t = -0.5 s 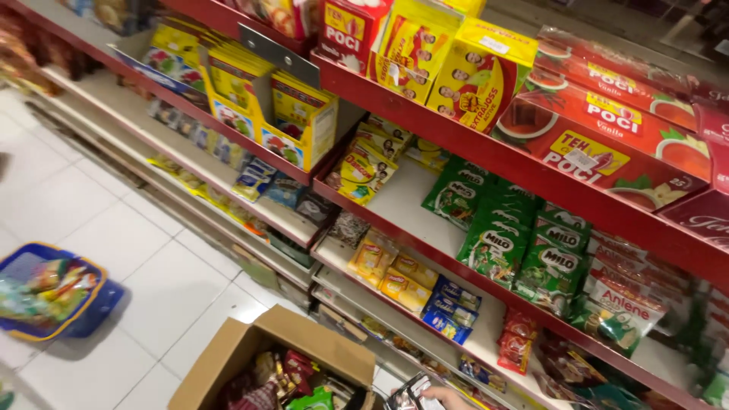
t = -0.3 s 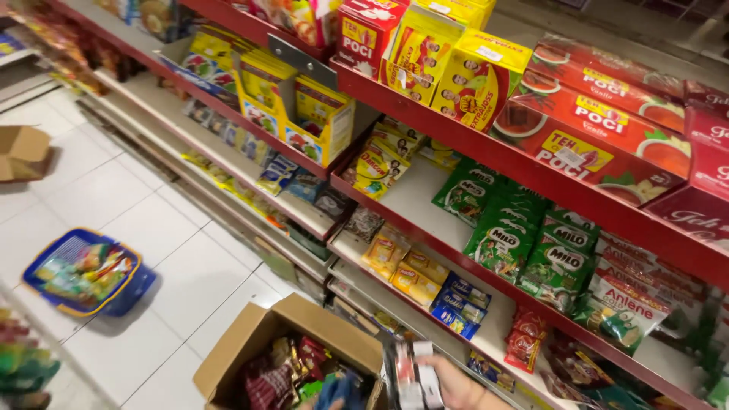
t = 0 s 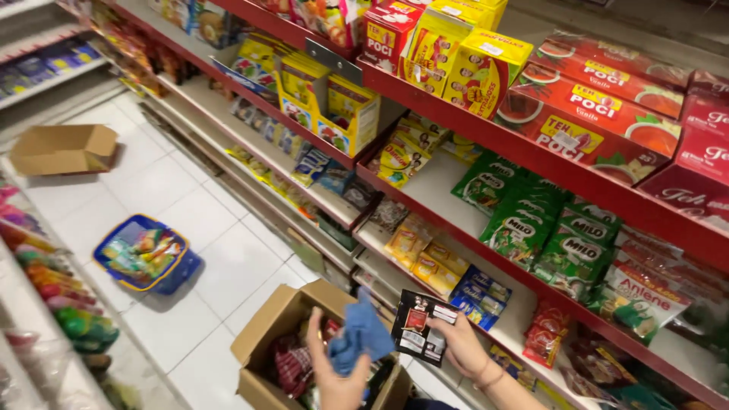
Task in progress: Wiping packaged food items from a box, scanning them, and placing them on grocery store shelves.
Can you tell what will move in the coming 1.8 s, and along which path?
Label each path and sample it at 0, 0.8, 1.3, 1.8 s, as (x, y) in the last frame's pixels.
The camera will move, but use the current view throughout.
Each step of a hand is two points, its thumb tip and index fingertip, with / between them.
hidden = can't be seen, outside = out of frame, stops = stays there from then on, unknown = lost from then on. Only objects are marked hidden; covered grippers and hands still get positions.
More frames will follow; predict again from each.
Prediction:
black food sachet: (424, 328) (438, 343) (422, 344) (418, 373)
blue wiping cloth: (360, 337) (402, 350) (455, 368) (467, 379)
left hand: (364, 351)/(324, 318) (402, 370)/(403, 351) outside/(459, 377) outside/(488, 371)
right hand: (429, 320)/(428, 304) (478, 320)/(442, 297) (485, 324)/(444, 303) (491, 358)/(455, 347)

